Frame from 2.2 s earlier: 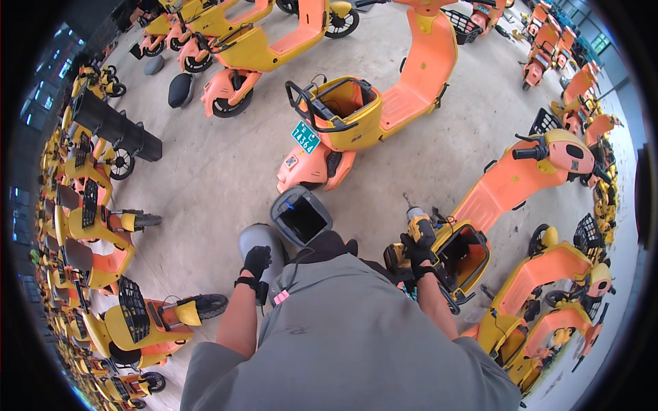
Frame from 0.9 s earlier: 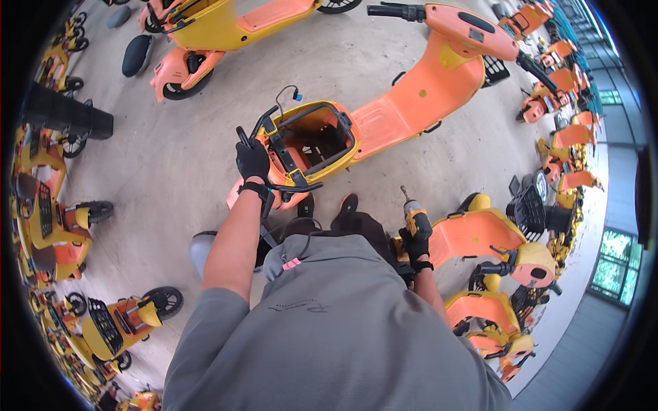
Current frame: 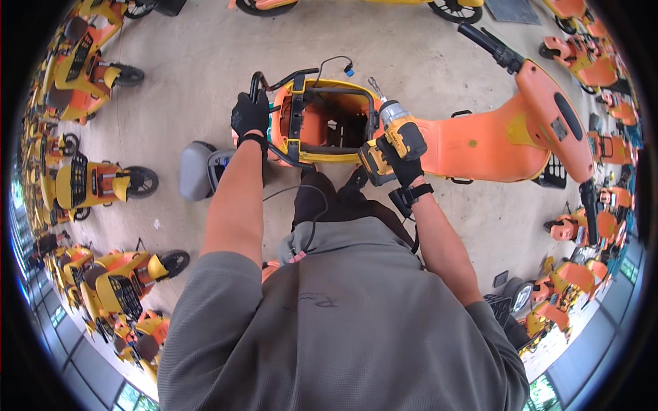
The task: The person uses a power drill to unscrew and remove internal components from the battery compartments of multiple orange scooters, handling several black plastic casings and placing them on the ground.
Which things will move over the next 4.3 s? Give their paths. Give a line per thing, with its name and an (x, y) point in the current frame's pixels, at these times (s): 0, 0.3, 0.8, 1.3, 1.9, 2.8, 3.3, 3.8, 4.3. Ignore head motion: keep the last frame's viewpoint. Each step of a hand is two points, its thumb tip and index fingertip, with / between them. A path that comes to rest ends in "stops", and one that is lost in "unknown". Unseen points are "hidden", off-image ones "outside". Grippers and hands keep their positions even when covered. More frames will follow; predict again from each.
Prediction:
yellow and black cordless power drill: (399, 134) (386, 131) (391, 130) (401, 131) (411, 140) (399, 156) (405, 154) (386, 108) (366, 82)
left hand: (263, 91)/(251, 101) (264, 94)/(252, 105) (267, 94)/(255, 106) (270, 90)/(262, 104) (269, 86)/(264, 100) (244, 96)/(248, 113) (253, 90)/(249, 104) (263, 79)/(254, 93) (266, 82)/(257, 94)
right hand: (379, 144)/(384, 137) (372, 144)/(375, 135) (375, 141)/(377, 133) (381, 140)/(384, 131) (385, 154)/(388, 144) (384, 168)/(382, 159) (390, 166)/(385, 154) (374, 132)/(373, 123) (357, 108)/(353, 101)

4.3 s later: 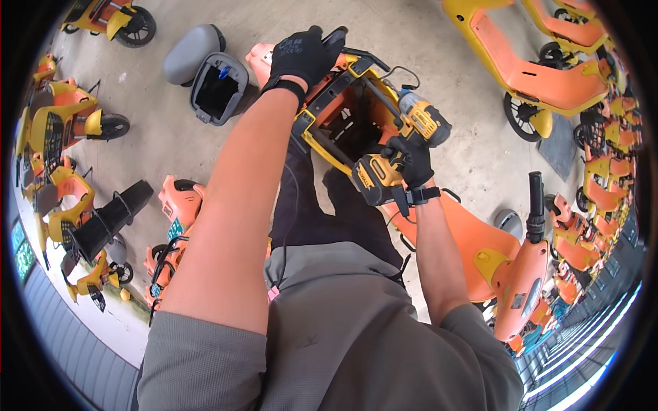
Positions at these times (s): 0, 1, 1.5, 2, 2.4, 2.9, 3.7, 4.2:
yellow and black cordless power drill: (421, 124) (384, 99) (397, 83) (398, 76) (390, 74) (392, 66) (394, 68) (410, 87)
left hand: (340, 41)/(316, 42) (343, 45)/(326, 43) (343, 42)/(327, 41) (344, 39)/(328, 43) (348, 42)/(334, 45) (348, 41)/(335, 45) (350, 42)/(334, 46) (345, 41)/(327, 47)
right hand: (393, 138)/(394, 127) (373, 125)/(374, 122) (382, 106)/(385, 107) (385, 102)/(388, 104) (389, 99)/(390, 99) (390, 93)/(389, 93) (391, 97)/(391, 97) (402, 112)/(401, 108)

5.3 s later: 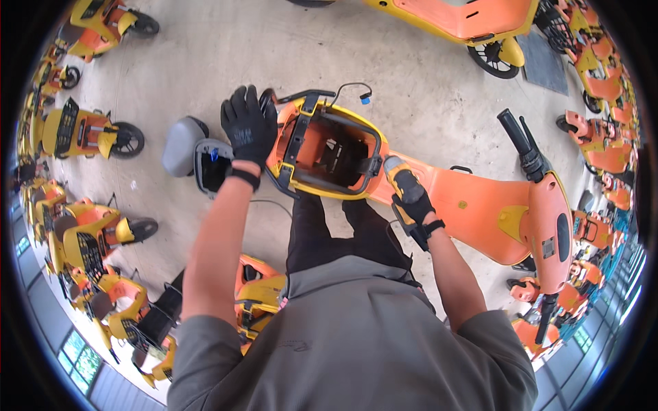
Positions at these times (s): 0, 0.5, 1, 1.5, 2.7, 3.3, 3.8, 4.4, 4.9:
yellow and black cordless power drill: (403, 183) (421, 234) (426, 218) (453, 196) (468, 232) (472, 228) (470, 220) stops
left hand: (269, 103)/(253, 85) (326, 101)/(318, 97) (325, 148)/(330, 151) (362, 188)/(360, 159) (416, 238)/(427, 220) (429, 236)/(430, 220) (418, 243)/(426, 211) (439, 239)/(442, 207) (413, 191)/(442, 128)
right hand: (391, 197)/(397, 185) (411, 245)/(414, 238) (413, 226)/(417, 213) (431, 212)/(439, 195) (444, 240)/(458, 228) (442, 237)/(460, 215) (438, 237)/(451, 209) (438, 237)/(453, 212) (430, 238)/(443, 211)

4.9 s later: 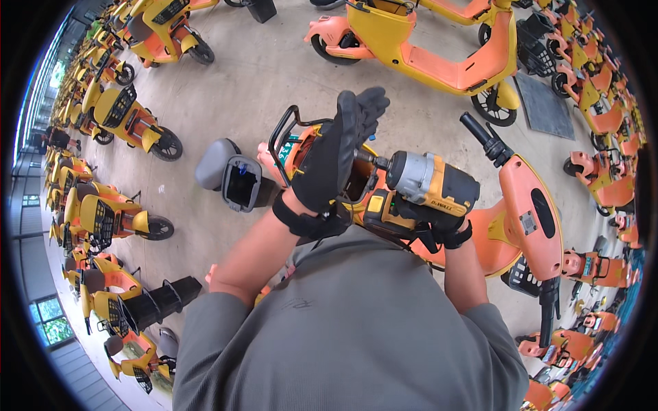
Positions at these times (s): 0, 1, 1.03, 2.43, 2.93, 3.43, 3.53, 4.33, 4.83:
yellow and black cordless power drill: (431, 186) (359, 136) (357, 136) (348, 124) (340, 120) (346, 120) (348, 121) (387, 153) (412, 213)
left hand: (339, 93)/(376, 92) (280, 124)/(279, 129) (284, 128)/(282, 130) (298, 135)/(296, 128) (291, 129)/(296, 133) (299, 136)/(299, 132) (299, 137)/(298, 132) (320, 141)/(315, 128) (333, 133)/(335, 137)
right hand: (399, 205)/(405, 176) (353, 158)/(355, 154) (352, 156)/(354, 153) (353, 139)/(354, 137) (343, 139)/(344, 138) (348, 139)/(350, 140) (350, 140)/(352, 140) (374, 174)/(377, 164) (391, 230)/(397, 214)

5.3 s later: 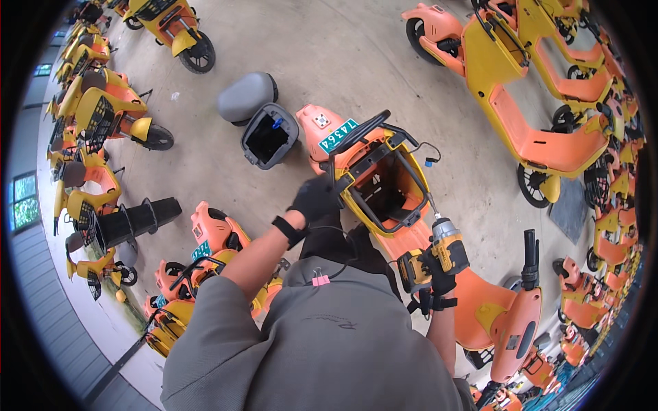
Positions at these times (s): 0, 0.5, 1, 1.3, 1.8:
yellow and black cordless power drill: (446, 248) (431, 222) (390, 197) (383, 190) (376, 182)
left hand: (333, 188)/(328, 182) (309, 147)/(307, 144) (347, 143)/(354, 140) (354, 141)/(357, 139) (359, 141)/(361, 140)
right hand: (425, 256)/(432, 247) (414, 238)/(419, 228) (384, 216)/(386, 199) (380, 212)/(380, 198) (376, 205)/(378, 195)

